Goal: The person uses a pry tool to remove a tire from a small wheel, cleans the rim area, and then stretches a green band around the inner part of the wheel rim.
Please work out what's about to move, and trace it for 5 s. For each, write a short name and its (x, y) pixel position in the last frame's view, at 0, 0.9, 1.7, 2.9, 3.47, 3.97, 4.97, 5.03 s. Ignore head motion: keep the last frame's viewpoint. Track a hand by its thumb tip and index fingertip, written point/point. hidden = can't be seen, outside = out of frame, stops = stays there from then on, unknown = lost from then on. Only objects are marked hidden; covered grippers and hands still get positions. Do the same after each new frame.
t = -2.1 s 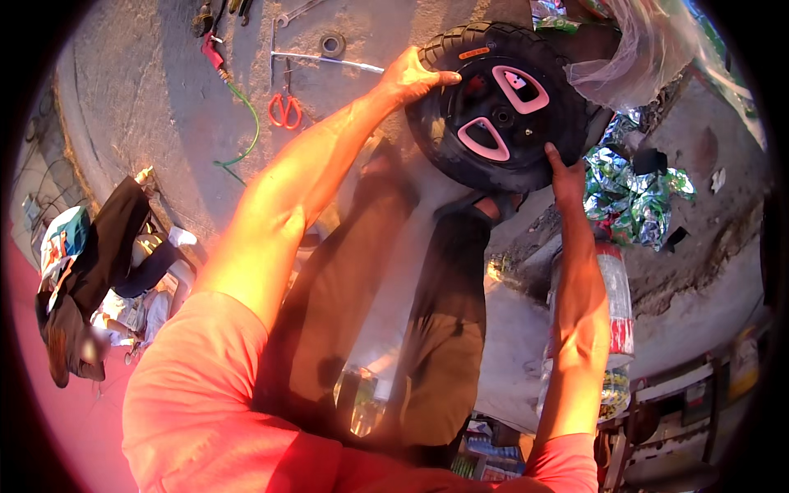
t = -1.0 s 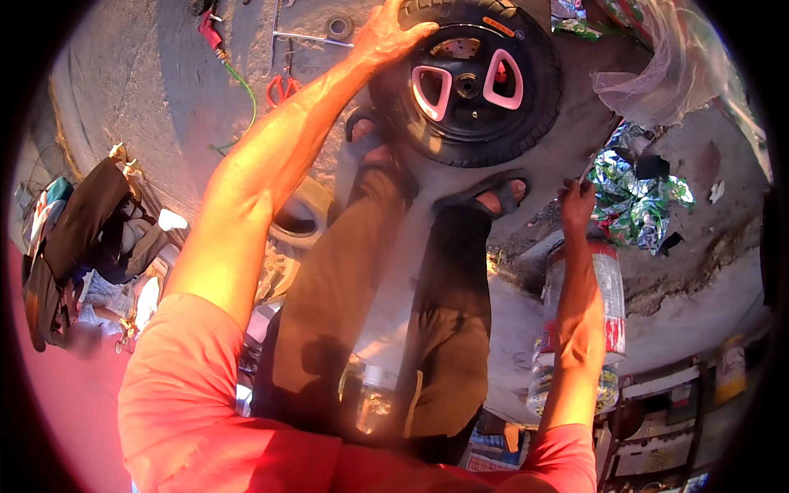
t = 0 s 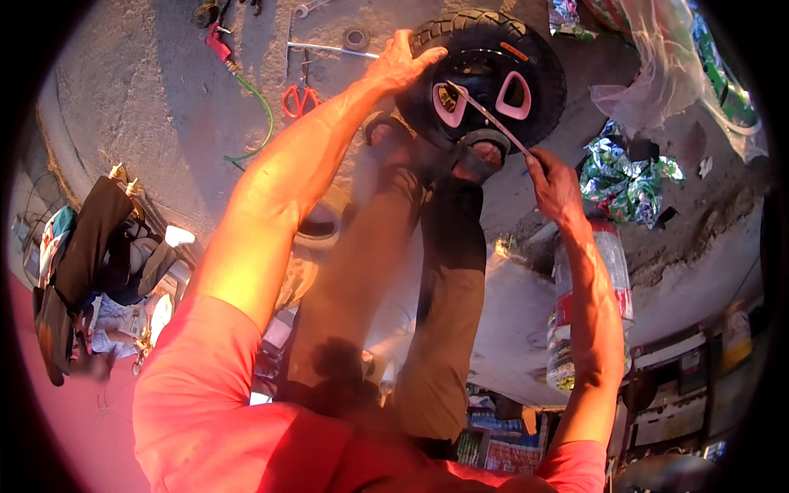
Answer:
flat metal tire pry lever: (496, 123) (488, 101) (487, 99) (500, 105) (499, 101) (473, 114) stops
left hand: (442, 54)/(405, 34) (437, 82)/(391, 45) (430, 83)/(390, 48) (464, 102)/(466, 99) (468, 98)/(472, 99) (479, 86)/(476, 77) (480, 46)/(459, 10) (481, 45)/(460, 9)
right hand: (532, 158)/(531, 153) (512, 111)/(529, 113) (508, 110)/(530, 111) (507, 110)/(532, 108) (508, 107)/(532, 107) (489, 122)/(510, 130) (514, 139)/(498, 137) (512, 141)/(496, 139)

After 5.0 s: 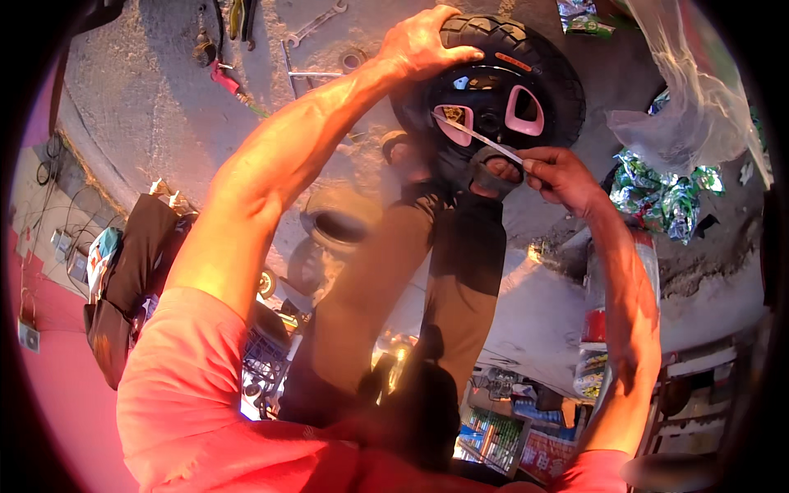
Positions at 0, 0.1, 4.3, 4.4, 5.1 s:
flat metal tire pry lever: (488, 142) (488, 140) (469, 144) (467, 141) (441, 136)
left hand: (481, 57)/(455, 14) (482, 56)/(456, 13) (477, 28)/(456, 16) stops
right hand: (527, 163)/(511, 158) (525, 165)/(510, 159) (497, 190)/(478, 205) (488, 184)/(469, 202) (449, 138)/(430, 150)

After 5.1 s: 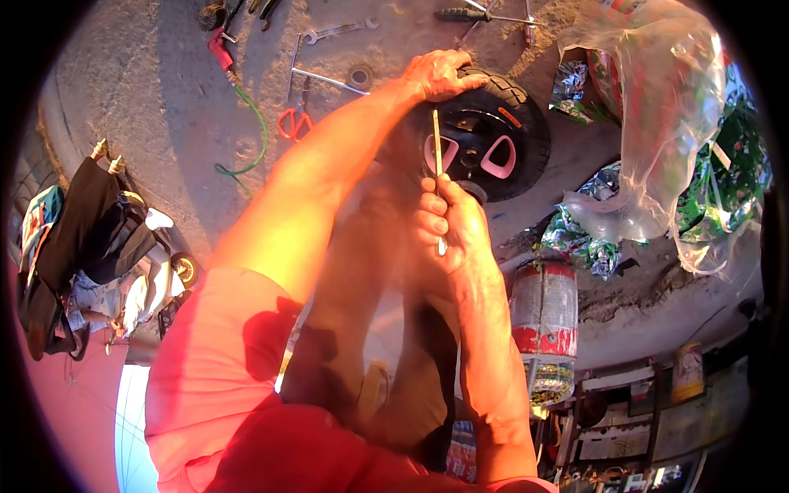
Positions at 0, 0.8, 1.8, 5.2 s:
flat metal tire pry lever: (439, 175) (428, 154) (431, 165) (416, 231)
left hand: (485, 80)/(467, 64) (430, 135)/(432, 149) (443, 140)/(440, 157) (485, 118)/(530, 95)
right hand: (444, 178)/(428, 185) (429, 143)/(428, 143) (438, 171)/(443, 174) (409, 254)/(406, 238)

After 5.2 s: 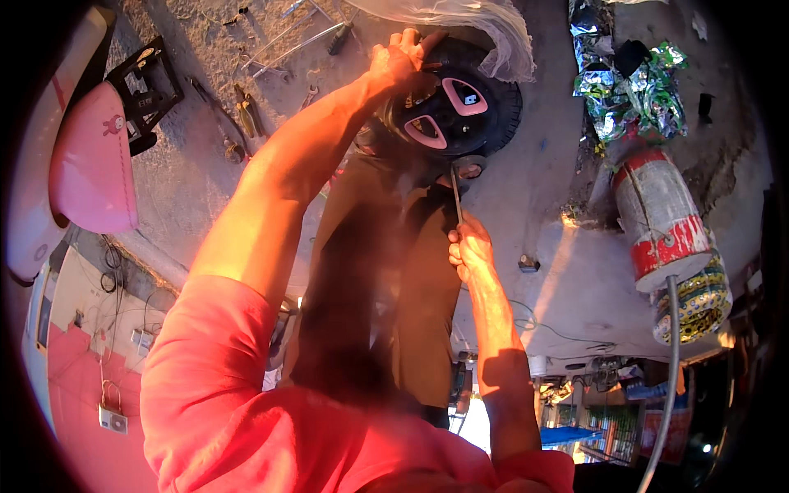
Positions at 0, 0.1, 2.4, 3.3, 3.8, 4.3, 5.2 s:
flat metal tire pry lever: (457, 203) (459, 206) (480, 153) (462, 134) (455, 131) (453, 131) (448, 124)
left hand: (433, 79)/(441, 32) (433, 81)/(443, 33) (425, 149)/(429, 141) (425, 152)/(424, 146) (418, 150)/(421, 137) (429, 146)/(424, 140) (438, 146)/(437, 142)
right hand: (459, 225)/(456, 214) (464, 230)/(464, 214) (508, 153)/(516, 151) (481, 126)/(498, 119) (470, 124)/(490, 115) (469, 127)/(486, 116) (459, 117)/(476, 100)

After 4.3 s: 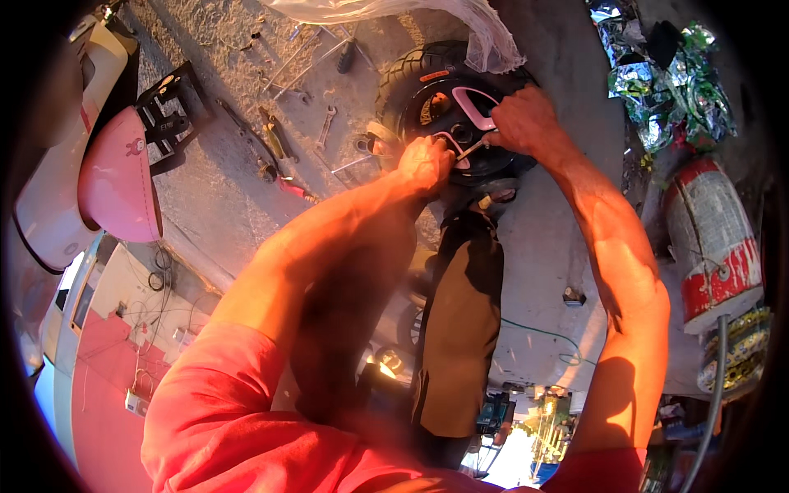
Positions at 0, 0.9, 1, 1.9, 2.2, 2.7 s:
flat metal tire pry lever: (475, 147) (471, 139) (470, 142) (460, 145) (465, 166) (492, 156)
left hand: (453, 165)/(449, 158) (463, 165)/(463, 161) (463, 166)/(462, 161) (448, 167)/(455, 165) (471, 160)/(482, 161) (470, 156)/(475, 162)
right hand: (492, 141)/(511, 128) (480, 130)/(497, 109) (479, 131)/(496, 110) (470, 135)/(476, 129) (473, 146)/(480, 151) (502, 146)/(504, 156)

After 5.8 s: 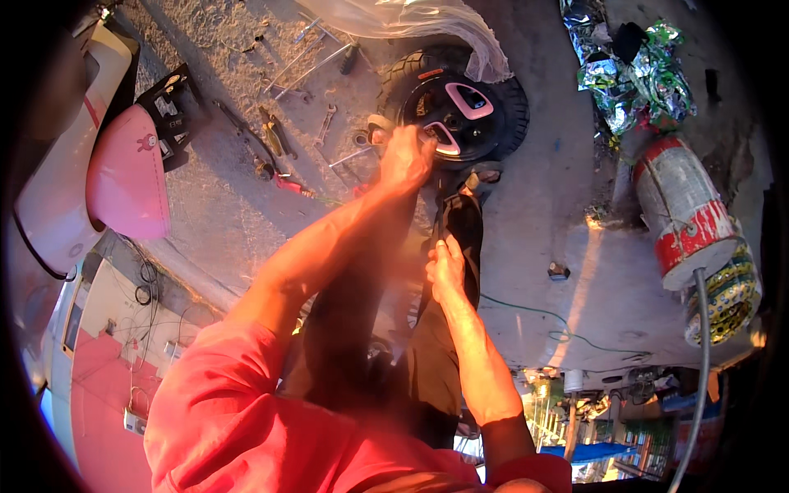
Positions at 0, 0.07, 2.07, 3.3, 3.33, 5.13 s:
small black wheel with tire and pink inserts: (454, 116) (454, 116) (454, 116) (454, 116) (454, 116) (398, 137)
flat metal tire pry lever: (440, 234) (440, 232) (425, 352) (473, 377) (479, 377) hidden
left hand: (435, 127)/(421, 113) (434, 156)/(424, 154) (322, 184)/(333, 183) (352, 212)/(354, 206) (352, 211)/(355, 204) (369, 143)/(356, 113)
right hand: (439, 243)/(447, 232) (439, 240)/(446, 230) (424, 316)/(423, 302) (451, 333)/(451, 325) (456, 331)/(456, 323) (398, 117)/(403, 76)

